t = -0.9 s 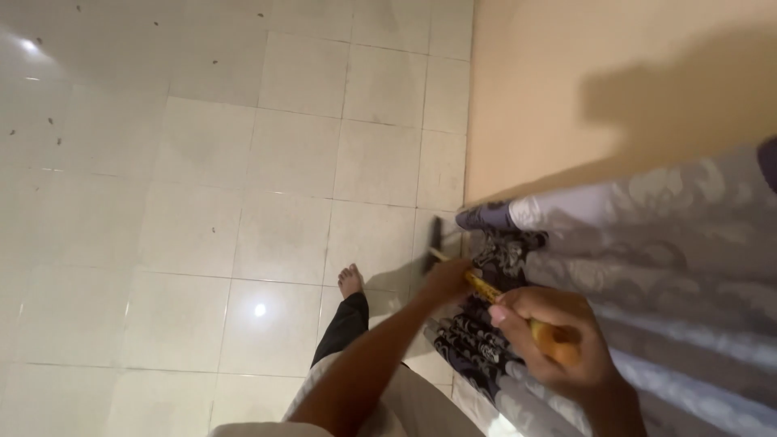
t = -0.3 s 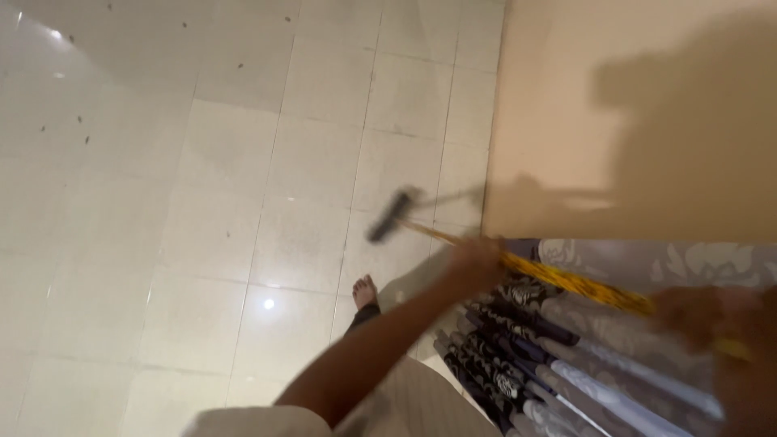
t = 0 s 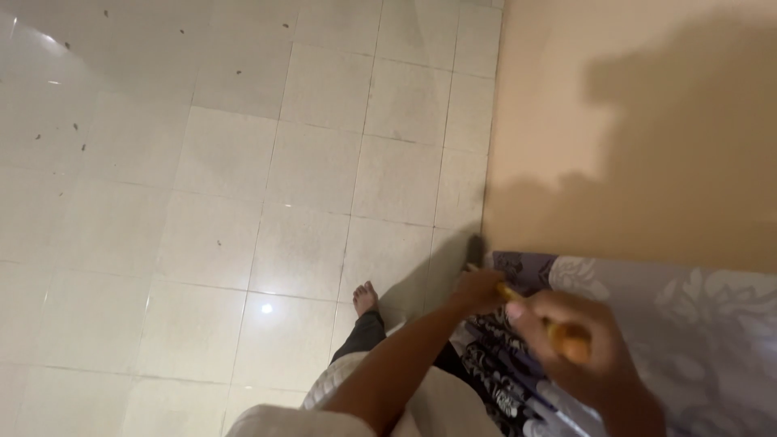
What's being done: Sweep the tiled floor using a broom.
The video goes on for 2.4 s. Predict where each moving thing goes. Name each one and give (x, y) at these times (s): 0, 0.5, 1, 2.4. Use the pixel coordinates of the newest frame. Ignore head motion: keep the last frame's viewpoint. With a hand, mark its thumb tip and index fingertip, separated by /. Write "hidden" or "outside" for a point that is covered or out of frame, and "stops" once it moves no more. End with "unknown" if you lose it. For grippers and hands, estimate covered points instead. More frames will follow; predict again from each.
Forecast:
broom with yellow handle and dark bristles: (506, 293) (437, 218) (561, 225) (476, 145)
left hand: (500, 295)/(499, 289) (418, 222)/(415, 215) (544, 230)/(537, 234) (445, 168)/(446, 167)
right hand: (528, 319)/(531, 324) (555, 234)/(541, 247) (627, 213)/(625, 223) (560, 115)/(551, 132)

